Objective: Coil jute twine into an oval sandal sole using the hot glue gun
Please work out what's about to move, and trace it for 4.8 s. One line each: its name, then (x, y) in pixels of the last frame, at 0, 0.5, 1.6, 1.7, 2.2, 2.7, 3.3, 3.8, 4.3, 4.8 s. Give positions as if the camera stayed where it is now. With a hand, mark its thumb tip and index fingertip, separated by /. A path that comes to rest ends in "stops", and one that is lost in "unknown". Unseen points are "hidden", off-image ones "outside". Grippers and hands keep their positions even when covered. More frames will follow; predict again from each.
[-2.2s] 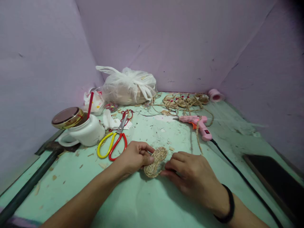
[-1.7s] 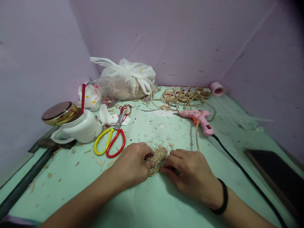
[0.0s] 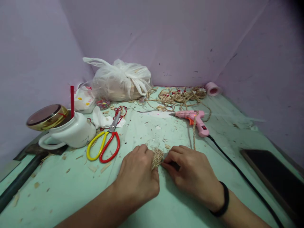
oval jute twine sandal sole: (157, 158) (160, 156) (151, 163) (153, 165) (160, 159) (141, 145) (135, 151) (127, 158) stops
pink hot glue gun: (193, 118) (193, 118) (193, 118) (193, 118) (193, 118) (193, 117) (190, 115) (187, 113) (210, 83) (133, 107)
long translucent glue stick: (235, 118) (235, 118) (235, 118) (235, 118) (235, 118) (236, 118) (232, 118) (230, 88) (228, 89) (221, 92)
left hand: (152, 168)/(152, 168) (152, 168)/(152, 171) (149, 166)/(145, 174) (151, 169)/(148, 172) (150, 166)/(150, 167) (133, 151)/(132, 153) (152, 144)/(148, 140) (176, 122)/(177, 125) (174, 115)/(172, 116) (154, 129)/(150, 120)
right hand: (165, 163)/(167, 167) (166, 160)/(168, 165) (160, 163)/(157, 164) (160, 163)/(157, 164) (188, 135)/(188, 138) (203, 138)/(204, 134) (191, 128)/(190, 127) (191, 122)/(189, 122) (212, 109)/(204, 113) (139, 145)/(132, 117)

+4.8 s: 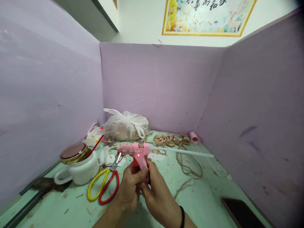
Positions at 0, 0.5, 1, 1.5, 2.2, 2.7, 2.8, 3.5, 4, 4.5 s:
oval jute twine sandal sole: (134, 188) (134, 188) (134, 188) (134, 188) (134, 188) (134, 188) (134, 188) (139, 179) (137, 173) (138, 172)
pink hot glue gun: (138, 152) (148, 165) (151, 169) (156, 172) (160, 175) (177, 167) (178, 165) (173, 170) (170, 182) (168, 185)
long translucent glue stick: (182, 151) (199, 175) (209, 179) (220, 197) (221, 201) (227, 204) (225, 188) (213, 178) (210, 182) (210, 188)
left hand: (150, 169)/(148, 163) (158, 185)/(158, 181) (162, 194)/(164, 190) (166, 197)/(169, 195) (170, 201)/(175, 201) (153, 186)/(152, 180) (141, 184)/(139, 178) (135, 186)/(136, 180) (135, 178)/(134, 170) (137, 180)/(137, 172)
right hand: (140, 181)/(137, 159) (184, 171)/(180, 165) (185, 175)/(182, 173) (179, 178)/(178, 178) (175, 181)/(177, 198) (177, 175)/(166, 177) (179, 170)/(171, 179) (167, 181)/(167, 180) (166, 197)/(167, 205) (164, 200)/(163, 205)

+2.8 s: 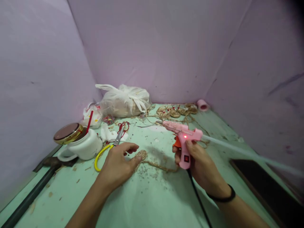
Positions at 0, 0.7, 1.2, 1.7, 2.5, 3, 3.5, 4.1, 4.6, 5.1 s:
oval jute twine sandal sole: (141, 156) (140, 154) (137, 148) (139, 148) (138, 148) (139, 148) (139, 149) (139, 150) (139, 151) (132, 140)
pink hot glue gun: (184, 134) (178, 141) (176, 153) (174, 155) (175, 155) (177, 153) (178, 152) (180, 151) (180, 150) (175, 156)
long translucent glue stick: (249, 155) (234, 145) (229, 150) (227, 156) (229, 158) (231, 160) (233, 160) (236, 161) (237, 160) (218, 138)
left hand: (143, 157)/(141, 151) (138, 158)/(139, 152) (137, 151)/(136, 144) (139, 152)/(139, 145) (139, 152)/(139, 146) (140, 153)/(139, 147) (140, 153)/(140, 146) (140, 153)/(141, 147) (140, 154)/(140, 147) (133, 143)/(131, 140)
right hand: (185, 140)/(175, 149) (171, 151)/(171, 150) (170, 166)/(172, 172) (168, 169)/(167, 172) (168, 167)/(169, 174) (170, 167)/(169, 173) unknown

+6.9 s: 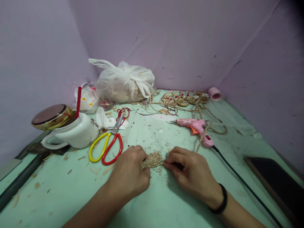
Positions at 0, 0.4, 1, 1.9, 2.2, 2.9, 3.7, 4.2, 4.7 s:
left hand: (144, 168)/(146, 168) (144, 167)/(147, 167) (144, 167)/(148, 168) (147, 170)/(149, 175) (149, 170)/(148, 175) (148, 170)/(151, 170) (149, 169)/(153, 173) (150, 169)/(152, 171) (151, 169)/(155, 172)
right hand: (167, 163)/(167, 168) (168, 155)/(166, 158) (166, 150)/(163, 155) (157, 168)/(153, 172) (157, 168)/(151, 171) (162, 168)/(158, 164) (157, 165)/(152, 166) (158, 168)/(156, 168) (158, 165)/(152, 167)

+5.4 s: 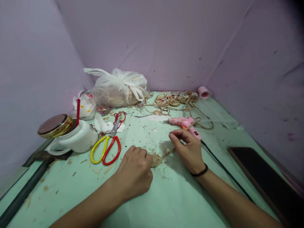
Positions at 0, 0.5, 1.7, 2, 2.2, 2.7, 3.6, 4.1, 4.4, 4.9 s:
oval jute twine sandal sole: (155, 161) (140, 154) (155, 150) (156, 156) (156, 157) (152, 157) (151, 160) (152, 160) (149, 159) (148, 160)
left hand: (145, 167)/(148, 169) (137, 151)/(140, 147) (153, 157)/(149, 161) (152, 163)/(146, 170) (154, 164)/(149, 171) (154, 157)/(150, 160) (143, 152)/(146, 158) (145, 157)/(148, 161) (120, 138)/(118, 150) (66, 196)/(77, 177)
right hand: (171, 134)/(171, 136) (183, 132)/(184, 134) (165, 140)/(162, 143) (162, 143)/(161, 149) (163, 142)/(161, 148) (157, 148)/(154, 156) (154, 149)/(153, 162) (152, 151)/(154, 165) (154, 149)/(154, 162) (153, 149)/(153, 162)

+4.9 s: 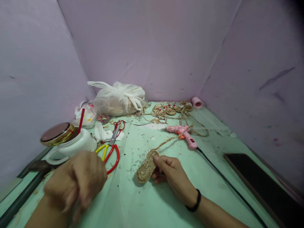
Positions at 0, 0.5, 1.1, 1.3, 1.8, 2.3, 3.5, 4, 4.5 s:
oval jute twine sandal sole: (147, 167) (144, 166) (127, 145) (120, 140) (136, 150) stops
pink hot glue gun: (182, 132) (182, 132) (179, 132) (177, 140) (182, 136) (179, 144) stops
long translucent glue stick: (213, 131) (213, 131) (212, 132) (207, 132) (217, 119) (237, 142) (236, 140) stops
left hand: (68, 200)/(77, 184) (150, 169)/(143, 169) (127, 143)/(124, 141) (121, 142)/(119, 139) (138, 152)/(139, 150) (140, 153)/(141, 150) stops
right hand: (152, 155)/(152, 169) (149, 157)/(153, 172) (183, 143)/(186, 146) (188, 152)/(185, 151) (185, 146)/(175, 143) (178, 155)/(175, 148) (177, 155)/(176, 152) (177, 154)/(178, 155) (177, 153)/(175, 151)

